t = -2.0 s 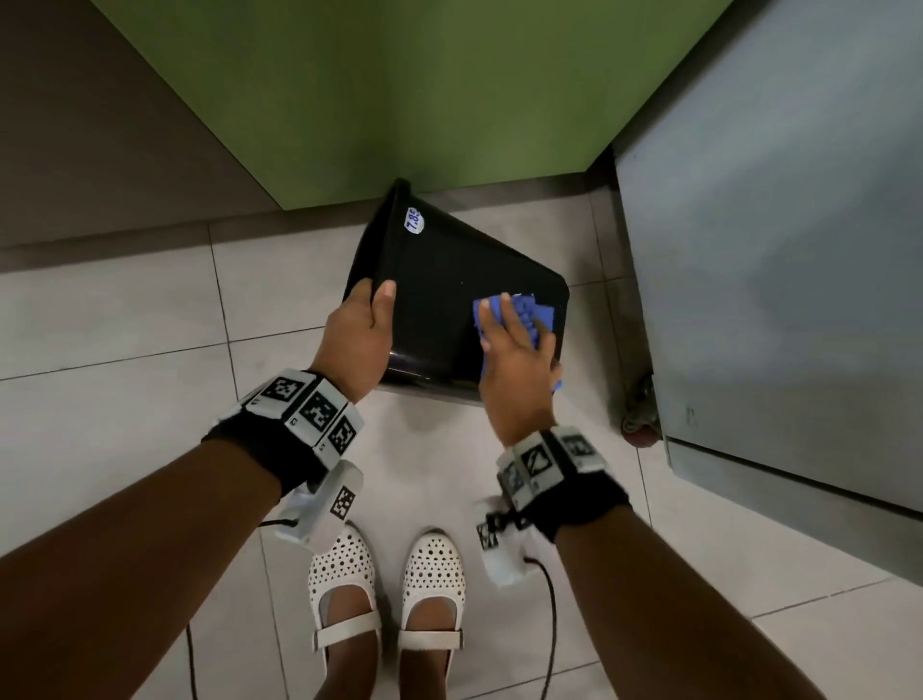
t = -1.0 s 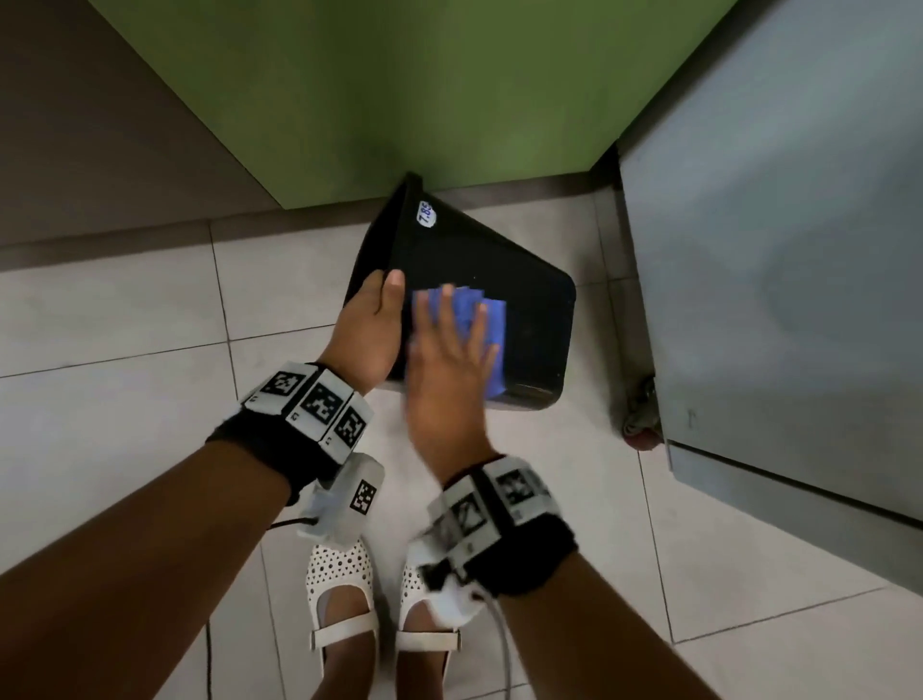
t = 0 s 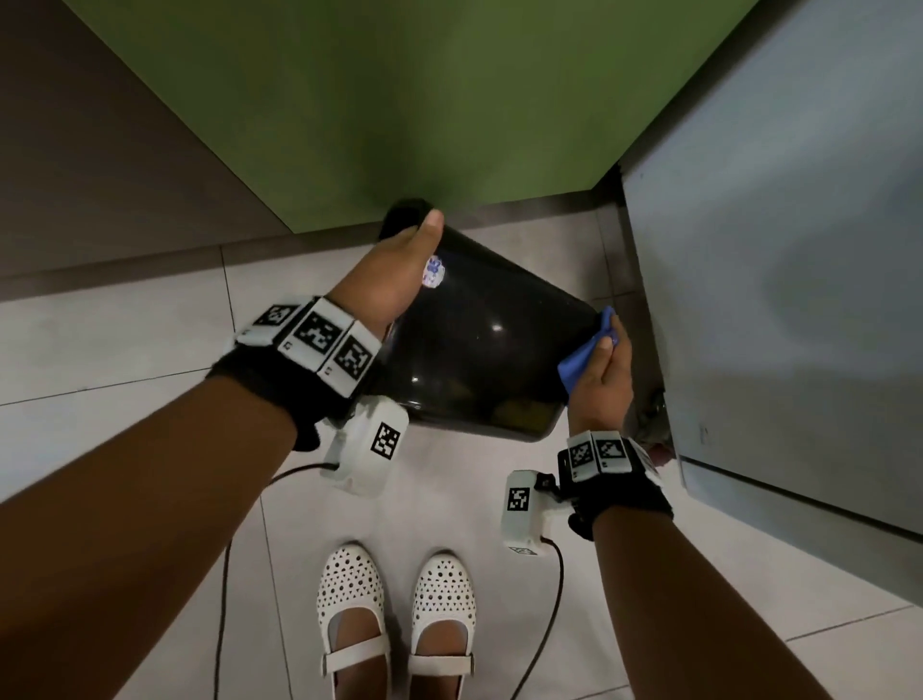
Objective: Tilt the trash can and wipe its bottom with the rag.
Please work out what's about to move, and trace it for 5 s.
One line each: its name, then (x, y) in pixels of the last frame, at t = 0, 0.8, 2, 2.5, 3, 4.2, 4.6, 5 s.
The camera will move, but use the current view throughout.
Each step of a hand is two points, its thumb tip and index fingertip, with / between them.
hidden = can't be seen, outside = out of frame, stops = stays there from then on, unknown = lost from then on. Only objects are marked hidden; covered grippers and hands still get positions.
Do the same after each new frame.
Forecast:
black plastic trash can: (476, 329) (488, 332) (481, 367) (470, 373) (474, 337) (504, 330) stops
blue rag: (586, 355) (518, 307) (579, 344) (578, 345) (598, 313) (483, 346) (493, 303) (480, 285)
left hand: (454, 207)/(451, 238) (435, 254)/(451, 279) (417, 302)/(439, 317) (390, 306)/(406, 340) (357, 289)/(383, 309) (393, 330)/(424, 342) (449, 321)/(433, 289) (441, 319)/(414, 289)
right hand: (607, 338)/(614, 318) (473, 305)/(468, 279) (567, 338)/(554, 347) (595, 325)/(584, 331) (624, 283)/(605, 280) (465, 351)/(466, 324) (478, 303)/(490, 268) (465, 304)/(448, 248)

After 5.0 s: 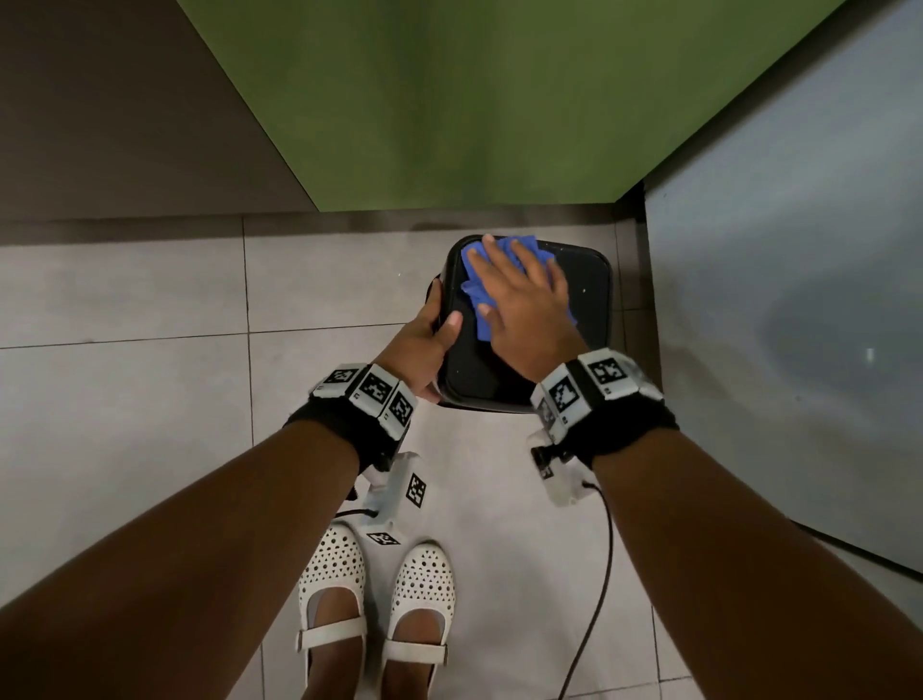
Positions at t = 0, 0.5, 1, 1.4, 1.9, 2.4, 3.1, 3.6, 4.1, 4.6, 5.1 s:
black plastic trash can: (522, 322) (525, 321) (526, 323) (524, 324) (538, 328) (488, 360) (491, 356) (500, 360) (500, 355) (472, 322) (472, 330)
blue rag: (502, 280) (516, 252) (556, 260) (557, 255) (597, 283) (493, 272) (546, 323) (569, 353) (584, 365) (516, 243) (494, 235)
left hand: (460, 308)/(436, 277) (463, 310)/(442, 280) (468, 308)/(450, 275) (468, 307)/(450, 276) (471, 305)/(454, 275) (449, 308)/(388, 270) (449, 294)/(448, 272) (456, 296)/(456, 274) (451, 293)/(455, 274) (455, 330)/(393, 316) (449, 277)/(431, 238)
right hand: (485, 297)/(475, 240) (509, 265)/(499, 214) (533, 270)/(570, 229) (546, 239)/(571, 216) (592, 262)/(613, 238) (483, 280)/(477, 244) (536, 311)/(565, 279) (557, 346)/(593, 314) (568, 352)/(612, 328) (510, 247)/(505, 206) (486, 248)/(486, 204)

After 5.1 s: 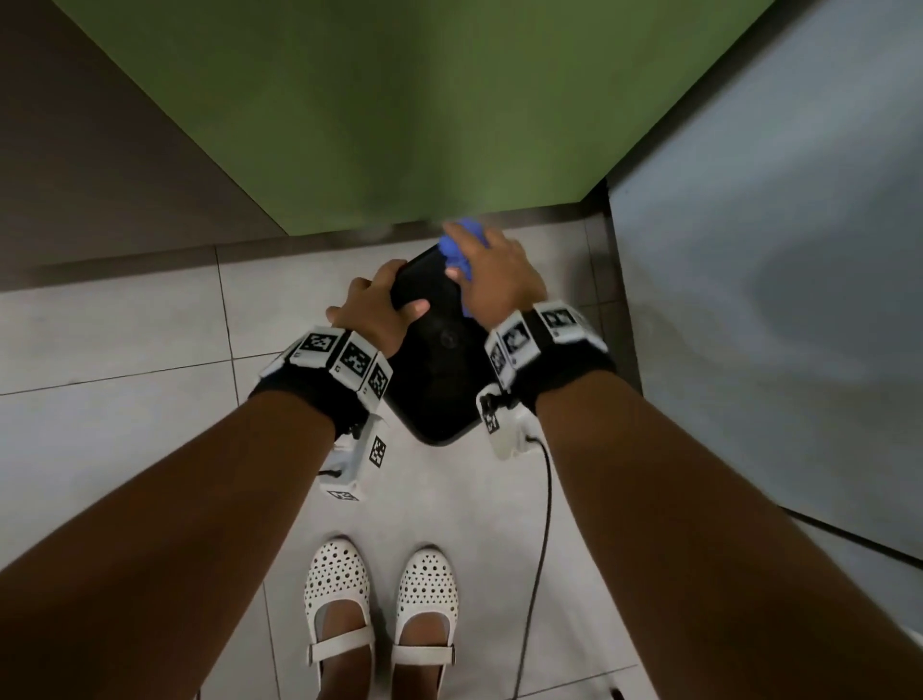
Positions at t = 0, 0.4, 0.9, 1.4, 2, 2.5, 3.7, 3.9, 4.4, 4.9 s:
black plastic trash can: (447, 343) (452, 343) (459, 337) (458, 334) (434, 364) (442, 359) (455, 349) stops
blue rag: (460, 250) (507, 295) (526, 324) (532, 325) (442, 271) (526, 357) (493, 262) (467, 242) (526, 332) (520, 331)
left hand: (420, 294)/(400, 257) (426, 295)/(411, 263) (427, 290)/(410, 260) (428, 286)/(408, 259) (423, 324)/(350, 274) (428, 314)/(396, 284) (457, 345)/(398, 265) (465, 329)/(412, 251) (460, 342)/(424, 259) (457, 342)/(422, 260)
right hand: (453, 264)/(450, 220) (492, 300)/(514, 260) (513, 322)/(541, 284) (516, 315)/(550, 288) (435, 284)/(415, 246) (522, 343)/(548, 328) (492, 278)/(482, 231) (460, 261)/(459, 218) (514, 335)/(533, 295) (502, 335)/(525, 282)

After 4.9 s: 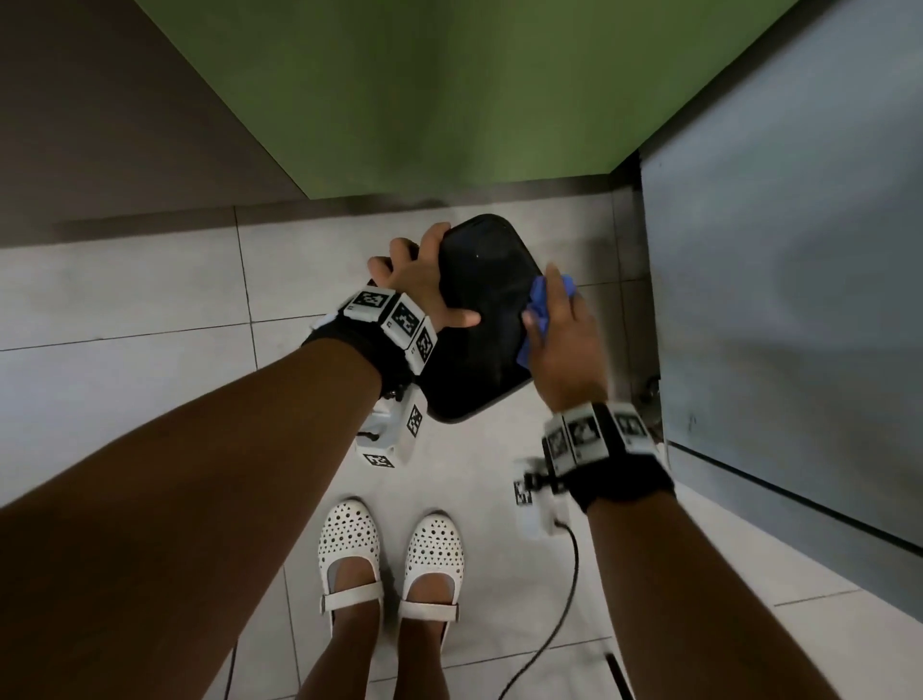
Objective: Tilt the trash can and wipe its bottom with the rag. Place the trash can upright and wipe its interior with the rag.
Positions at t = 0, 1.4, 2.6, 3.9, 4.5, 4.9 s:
black plastic trash can: (469, 318) (463, 314) hidden (470, 292) (488, 311) (467, 328)
blue rag: (541, 306) (524, 290) hidden (559, 381) (551, 404) (540, 430)
left hand: (476, 315)/(444, 229) (459, 315)/(373, 230) unknown
right hand: (523, 310)/(550, 256) (506, 296)/(533, 245) unknown

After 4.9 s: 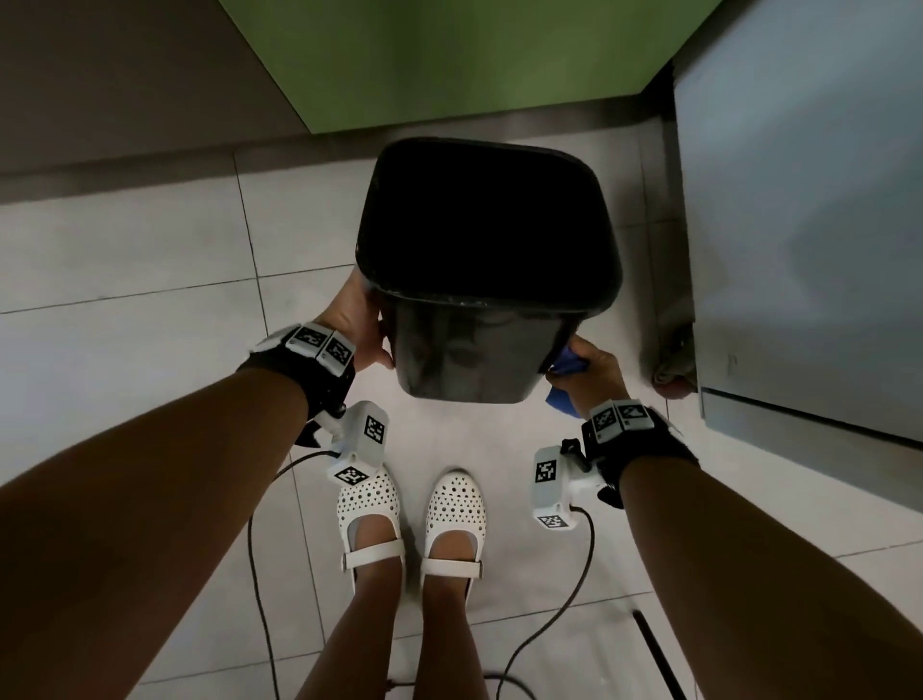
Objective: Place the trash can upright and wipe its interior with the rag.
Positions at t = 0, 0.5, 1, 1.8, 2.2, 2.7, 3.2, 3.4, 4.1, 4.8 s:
black plastic trash can: (486, 267) (498, 281) (510, 295) stops
blue rag: (567, 375) (598, 382) (632, 388) (432, 395) (440, 404) (510, 406) (491, 407) (538, 409) (444, 379) (473, 414)

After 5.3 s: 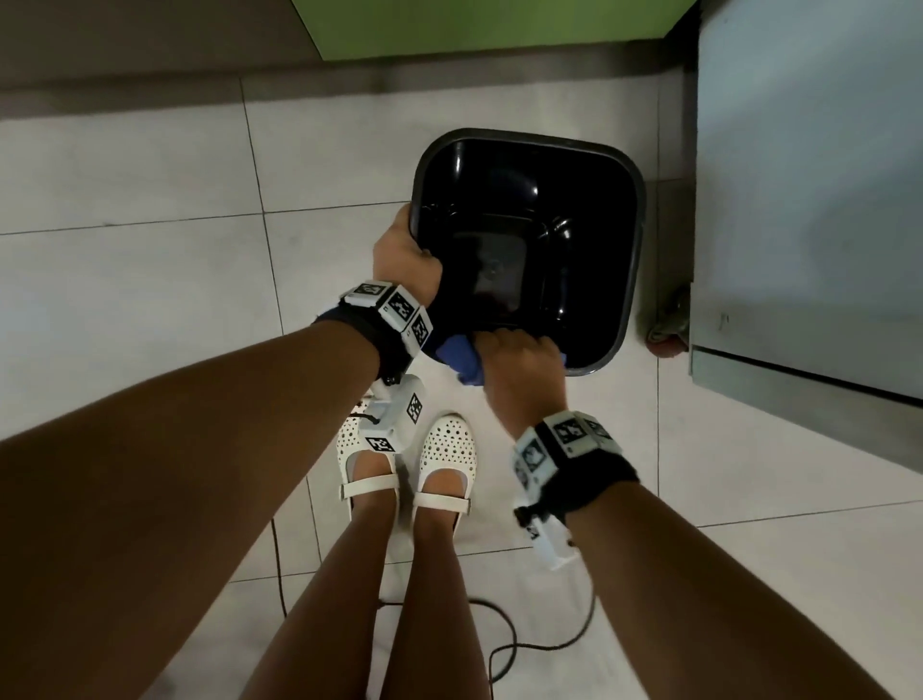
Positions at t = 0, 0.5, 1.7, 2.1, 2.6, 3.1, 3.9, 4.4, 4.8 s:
black plastic trash can: (524, 253) (512, 248) (534, 237) (512, 229) (527, 226) stops
blue rag: (469, 357) (433, 355) (517, 355) (432, 308) (463, 353) (469, 348) (441, 317) (498, 328) (456, 329)
left hand: (426, 241)/(428, 209) (417, 238)/(418, 206) (464, 203)/(454, 171) (416, 240)/(368, 201) (424, 216)/(415, 176) (423, 207)/(422, 175) (450, 219)/(417, 191) (461, 215)/(387, 177) (449, 209)/(393, 171)
right hand: (470, 404)/(483, 378) (419, 379)/(427, 357) (521, 400)/(536, 378) (428, 318)/(447, 285) (449, 392)/(473, 322) (463, 333)/(471, 302) (416, 320)/(445, 283) (484, 331)/(508, 294) (440, 328)/(466, 322)

